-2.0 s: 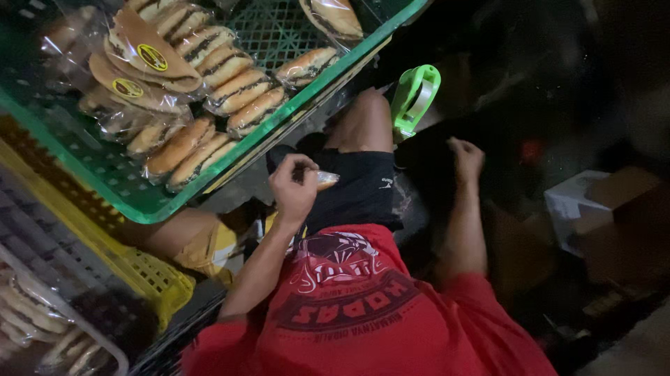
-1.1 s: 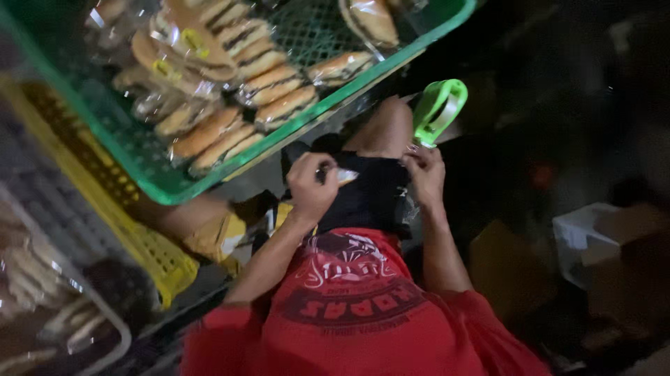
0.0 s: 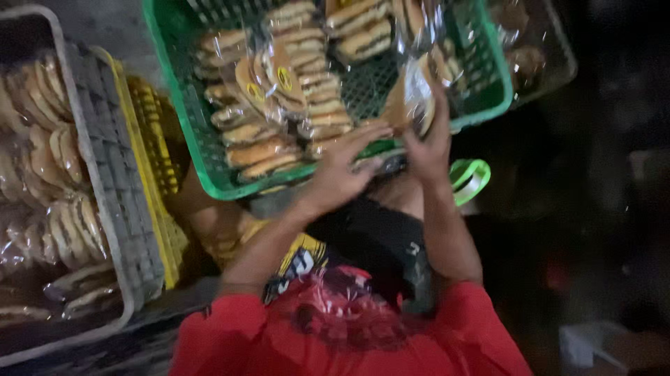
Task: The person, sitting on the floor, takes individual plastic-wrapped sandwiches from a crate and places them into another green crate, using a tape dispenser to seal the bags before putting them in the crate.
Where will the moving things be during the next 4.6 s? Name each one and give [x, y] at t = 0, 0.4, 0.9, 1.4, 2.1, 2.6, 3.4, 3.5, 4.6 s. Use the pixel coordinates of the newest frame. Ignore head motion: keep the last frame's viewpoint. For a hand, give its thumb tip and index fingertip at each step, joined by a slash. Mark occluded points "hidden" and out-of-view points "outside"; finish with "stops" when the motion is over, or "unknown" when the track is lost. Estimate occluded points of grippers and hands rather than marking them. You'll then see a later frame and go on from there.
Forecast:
plastic-wrapped sandwich: [410, 99] [378, 104] [380, 101] stops
plastic-wrapped sandwich: [364, 42] [369, 32] [408, 88] [365, 194] [358, 204] [370, 209] [381, 213] [381, 215] [381, 202]
left hand: [374, 153]/[375, 121] [359, 49]/[359, 30] [371, 128]/[372, 102] [357, 203]/[350, 157] [346, 179]/[350, 165] [369, 182]/[367, 175] [374, 193]/[374, 180] [375, 194]/[375, 179] [370, 186]/[369, 181]
right hand: [392, 131]/[420, 84] [371, 114]/[364, 92] [422, 81]/[402, 80] [387, 153]/[381, 159] [367, 184]/[365, 182] [379, 182]/[386, 181] [460, 190]/[456, 193] [467, 192]/[462, 197] [385, 203]/[394, 187]

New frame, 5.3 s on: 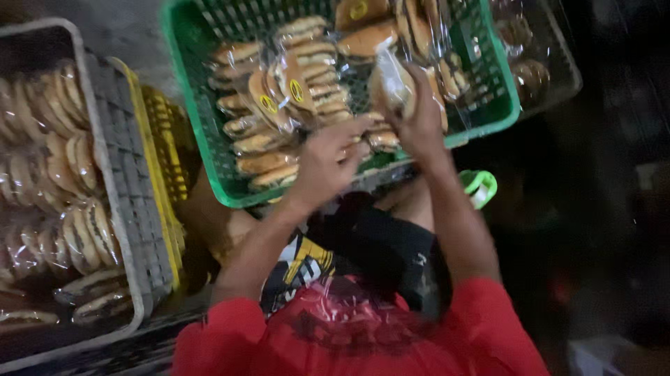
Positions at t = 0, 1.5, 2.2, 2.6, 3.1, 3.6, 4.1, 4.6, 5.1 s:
plastic-wrapped sandwich: [393, 86] [380, 89] stops
plastic-wrapped sandwich: [367, 41] [415, 195] [351, 209] [363, 221] [379, 215] [392, 217] [391, 213] [393, 213] [378, 212]
left hand: [367, 141]/[367, 115] [336, 199]/[352, 155] [349, 189]/[348, 169] [362, 188]/[362, 182] [377, 196]/[372, 186] [388, 206]/[387, 197] [383, 202]/[385, 192] [382, 199]/[385, 190] [376, 212]/[377, 188]
right hand: [379, 113]/[398, 71] [395, 157]/[389, 162] [358, 196]/[359, 184] [373, 189]/[376, 187] [386, 196]/[387, 192] [469, 208]/[467, 211] [450, 215]/[449, 221] [407, 216]/[412, 211] [386, 203]/[398, 189]

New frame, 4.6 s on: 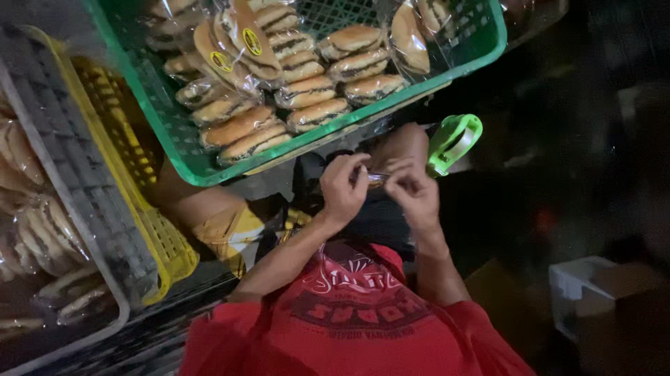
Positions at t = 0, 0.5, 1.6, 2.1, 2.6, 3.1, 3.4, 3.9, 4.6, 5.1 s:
plastic-wrapped sandwich: [375, 181] [360, 183] [340, 15] [340, 11] stops
plastic-wrapped sandwich: hidden hidden outside [293, 24] [301, 155] [320, 175] [328, 181] [340, 168] [372, 184] [359, 175]
left hand: [362, 166]/[364, 156] [357, 181]/[355, 155] outside [313, 42]/outside [288, 133]/[293, 119] [302, 139]/[307, 129] [321, 145]/[317, 139] [335, 152]/[327, 151] [360, 170]/[363, 159] [347, 163]/[347, 158]
right hand: [390, 181]/[395, 175] [367, 170]/[379, 154] [327, 20]/[323, 5] outside/[328, 2] [323, 107]/[322, 119] [325, 144]/[322, 142] [334, 140]/[339, 133] [347, 151]/[348, 150] [450, 160]/[446, 161] [399, 182]/[399, 180]

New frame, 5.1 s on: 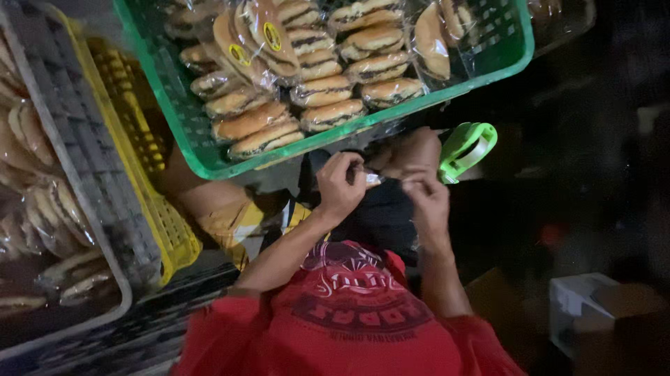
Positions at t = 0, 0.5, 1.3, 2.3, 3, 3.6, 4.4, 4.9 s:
plastic-wrapped sandwich: [370, 180] [359, 172] outside outside outside stops
plastic-wrapped sandwich: outside outside outside outside [337, 154] [340, 167] [342, 171] [356, 187]
left hand: [359, 166]/[359, 161] [355, 160]/[354, 148] outside outside [343, 141]/[332, 110] [340, 165]/[335, 137] [347, 177]/[330, 132] [348, 156]/[347, 146]
right hand: [407, 188]/[407, 185] [363, 179]/[368, 164] outside outside [366, 122]/[363, 116] [374, 132]/[368, 137] [357, 161]/[352, 149] [362, 152]/[366, 149]

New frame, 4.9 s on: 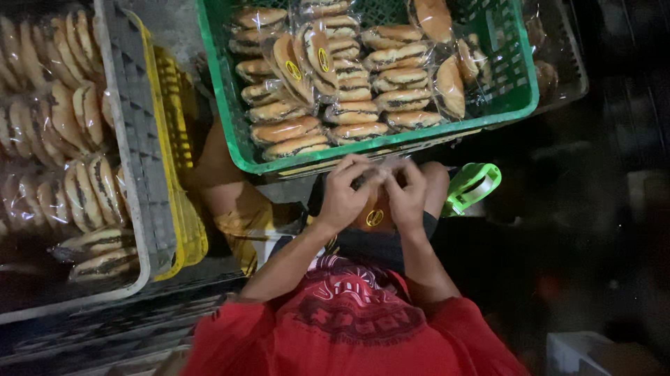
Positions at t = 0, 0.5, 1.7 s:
plastic-wrapped sandwich: [374, 204] [376, 191] [389, 203]
left hand: [371, 174]/[372, 165] [375, 174]/[366, 167] [376, 191]/[383, 176]
right hand: [383, 174]/[387, 171] [382, 175]/[383, 169] [442, 217]/[442, 219]

